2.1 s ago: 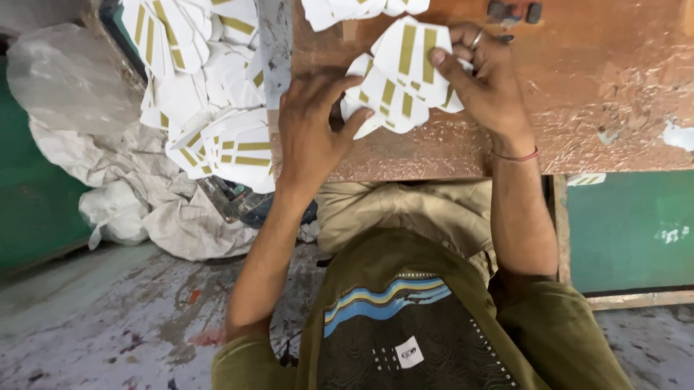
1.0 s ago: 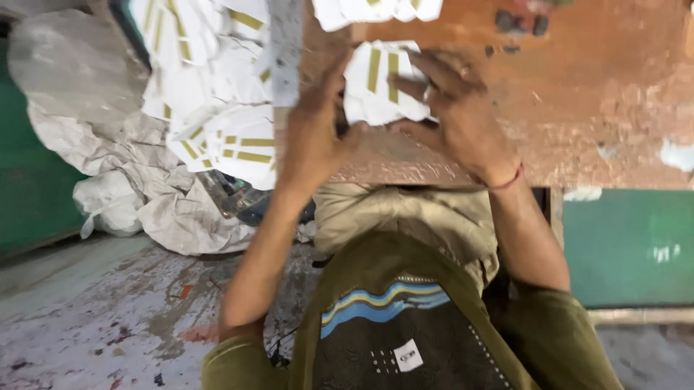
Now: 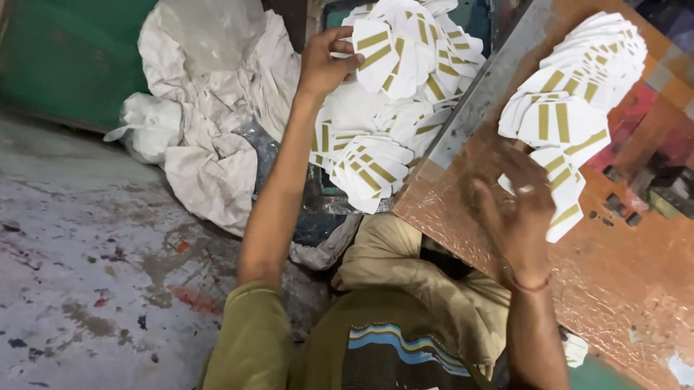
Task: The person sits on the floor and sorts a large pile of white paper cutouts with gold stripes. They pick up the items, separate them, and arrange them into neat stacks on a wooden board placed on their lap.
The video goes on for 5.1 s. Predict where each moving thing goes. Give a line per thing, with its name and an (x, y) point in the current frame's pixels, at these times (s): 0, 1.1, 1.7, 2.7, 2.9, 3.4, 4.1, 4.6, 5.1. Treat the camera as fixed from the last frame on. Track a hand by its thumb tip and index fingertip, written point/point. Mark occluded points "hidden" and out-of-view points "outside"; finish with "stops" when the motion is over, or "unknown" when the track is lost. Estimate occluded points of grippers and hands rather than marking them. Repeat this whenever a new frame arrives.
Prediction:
small stack of white gold-striped cutouts: (374, 52) (395, 71) (399, 81) (383, 115) (383, 115) (383, 115) hidden hidden hidden
thick bunch of white gold-striped cutouts: hidden hidden hidden (424, 32) (424, 37) (429, 22) (433, 88) (456, 130) (488, 144)
left hand: (361, 56)/(356, 32) (379, 85)/(378, 65) (379, 112)/(376, 81) (370, 157)/(358, 128) (381, 173)/(375, 144) (361, 162)/(353, 137) (358, 73)/(400, 62) (380, 90)/(449, 95) (394, 94)/(474, 99)
right hand: (478, 180)/(497, 157) (408, 83)/(415, 63) (413, 92)/(411, 80) (424, 35)/(431, 10) (423, 38)/(430, 13) (448, 31)/(436, 14) (410, 145)/(411, 99) (481, 143)/(502, 120) (538, 154)/(540, 150)

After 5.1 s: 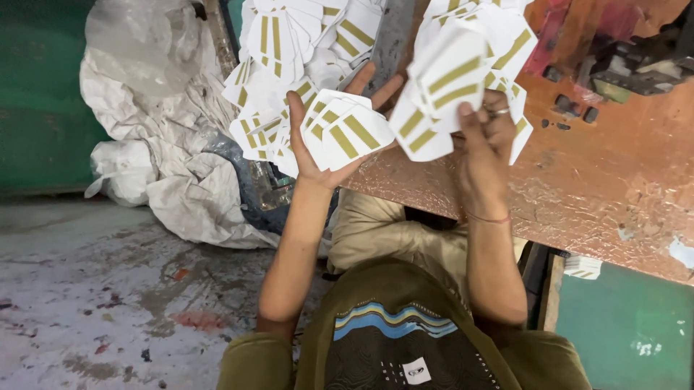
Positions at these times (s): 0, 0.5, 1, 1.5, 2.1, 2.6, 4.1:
thick bunch of white gold-striped cutouts: (390, 114) (341, 125) (298, 43) (324, 63) stops
left hand: (285, 91)/(372, 69) (287, 102)/(346, 75) (274, 12)/(286, 6) (297, 36)/(299, 25) (265, 28)/(259, 16) (252, 37)/(235, 15) (471, 67)/outside
right hand: (460, 104)/(460, 99) (380, 131)/(388, 97) (474, 153)/(504, 121) (465, 137)/(488, 111) (457, 144)/(482, 115) (457, 144)/(480, 119) (673, 144)/outside

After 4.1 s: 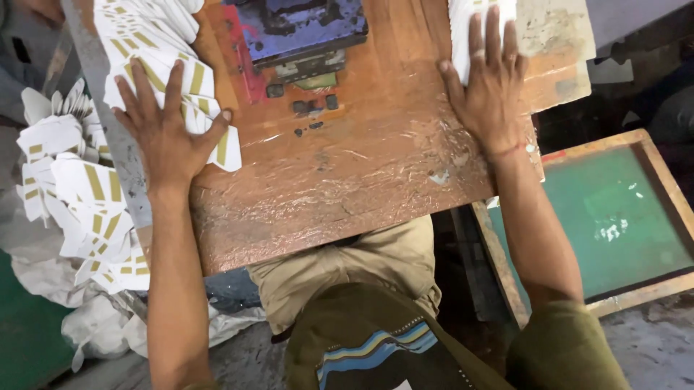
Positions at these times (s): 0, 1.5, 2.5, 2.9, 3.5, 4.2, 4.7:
white cutout with two gold stripes: hidden (493, 103) (484, 107) (390, 135) (338, 74) (335, 88) (335, 88)
left hand: (231, 120)/(180, 66) (466, 114)/(453, 49) (322, 130)/(320, 120) (204, 26)/(197, 36) (221, 30)/(213, 36) (233, 37)/(222, 42) (224, 55)/(224, 42)
right hand: (445, 63)/(479, 16) (496, 109)/(525, 84) (487, 129)/(486, 116) (389, 192)/(393, 152) (316, 151)/(314, 101) (341, 181)/(338, 139) (524, 189)/(528, 177)

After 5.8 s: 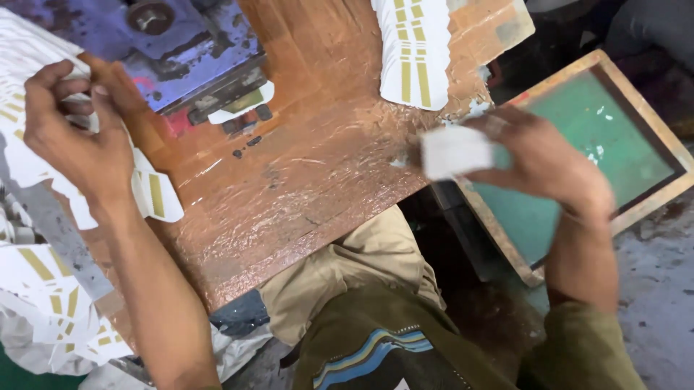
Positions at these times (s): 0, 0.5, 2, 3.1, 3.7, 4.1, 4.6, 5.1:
thin bunch of white gold-striped cutouts: (455, 152) (392, 32) outside stops
white cutout with two gold stripes: (241, 102) (241, 102) (241, 102) (136, 66) hidden hidden hidden hidden
white cutout with two gold stripes: (414, 83) hidden (326, 118) (254, 91) (254, 91) (254, 91) (193, 67) (143, 64)
white cutout with two gold stripes: hidden hidden hidden (392, 95) (400, 89) (378, 119) (352, 157) (338, 151)
left hand: (95, 109)/(78, 85) (91, 105)/(67, 81) (148, 78)/(133, 75) (97, 80)/(105, 86) (93, 100)/(100, 111) (179, 91)/(163, 75) (183, 82)/(187, 75) (117, 78)/(115, 77)
right hand: (468, 176)/(459, 130) (390, 97)/(406, 27) (338, 148)/(322, 137) (277, 185)/(260, 139) (410, 109)/(409, 102) (337, 164)/(333, 144) (363, 193)/(356, 171) (348, 209)/(338, 171)

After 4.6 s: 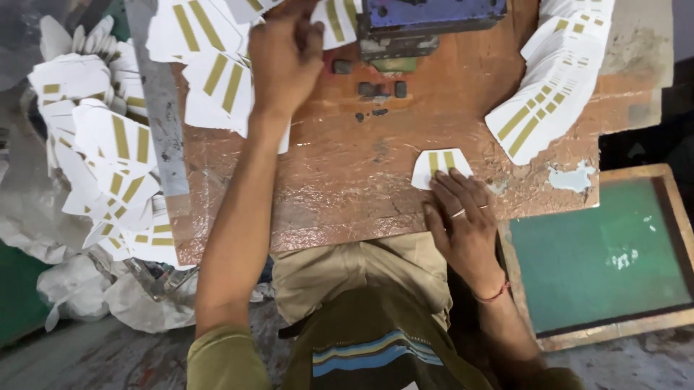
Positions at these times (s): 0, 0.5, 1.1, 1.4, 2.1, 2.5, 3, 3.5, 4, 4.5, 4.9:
white cutout with two gold stripes: (338, 22) outside hidden hidden hidden hidden hidden hidden hidden hidden hidden
white cutout with two gold stripes: (441, 168) (430, 157) (381, 66) (373, 69) (379, 70) (379, 70) (326, 18) hidden hidden hidden hidden
white cutout with two gold stripes: (517, 132) (517, 132) (517, 132) (517, 132) (500, 127) (413, 123) (392, 61) (372, 66) (372, 66) (372, 66) (305, 4)
white cutout with two gold stripes: hidden hidden hidden hidden hidden (505, 136) (505, 136) (505, 136) (449, 137) (420, 119) (395, 66)
left hand: (317, 31)/(323, 27) outside (263, 5)/(244, 10) (253, 16)/(242, 14) outside (324, 50)/(320, 28) (301, 19)/(306, 4) outside/(236, 15) outside/(229, 7) (337, 51)/(337, 35) (276, 3)/(281, 0)
right hand: (430, 205)/(435, 182) (408, 214)/(418, 175) (357, 142)/(362, 86) (341, 150)/(347, 95) (497, 141)/(501, 138) (407, 160)/(407, 139) (372, 132)/(380, 77) (409, 174)/(418, 133) (465, 157)/(468, 151) (385, 202)/(397, 144) (364, 141)/(370, 89)

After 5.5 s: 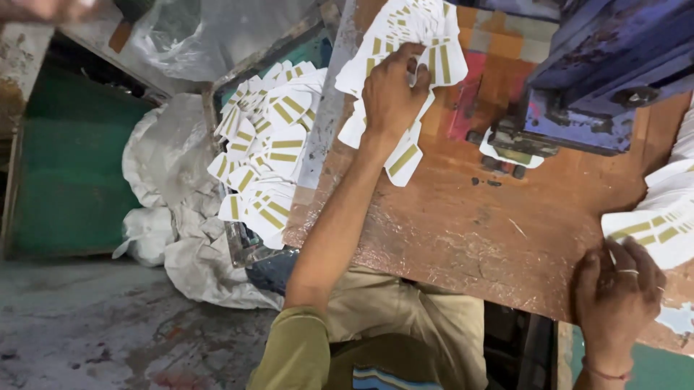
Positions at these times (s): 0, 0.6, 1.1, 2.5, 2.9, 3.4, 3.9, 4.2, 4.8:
white cutout with two gold stripes: (511, 152) (511, 152) (469, 80) hidden hidden hidden hidden hidden hidden
white cutout with two gold stripes: (631, 235) (539, 200) (548, 149) hidden hidden hidden hidden hidden hidden
white cutout with two gold stripes: hidden (628, 224) (628, 224) (628, 224) (453, 79) hidden hidden hidden hidden
white cutout with two gold stripes: hidden hidden hidden (515, 215) (516, 148) (509, 147) (509, 147) (509, 147) (438, 68)
white cutout with two gold stripes: hidden hidden hidden (669, 235) (669, 235) (657, 221) (604, 223) (537, 209) (518, 141)
left hand: (422, 67)/(421, 46) (476, 120)/(486, 86) (446, 79)/(453, 65) (479, 131)/(491, 106) (437, 66)/(433, 64) (419, 57)/(410, 25) (450, 76)/(452, 42) (483, 124)/(495, 90) (412, 52)/(404, 52)
right hand: (600, 256)/(619, 248) (526, 239)/(526, 216) (489, 199)/(516, 156) (471, 272)/(499, 231) (478, 201)/(498, 160) (568, 251)/(599, 222) (595, 252)/(596, 249) (501, 253)/(520, 227) (462, 198)/(484, 161)

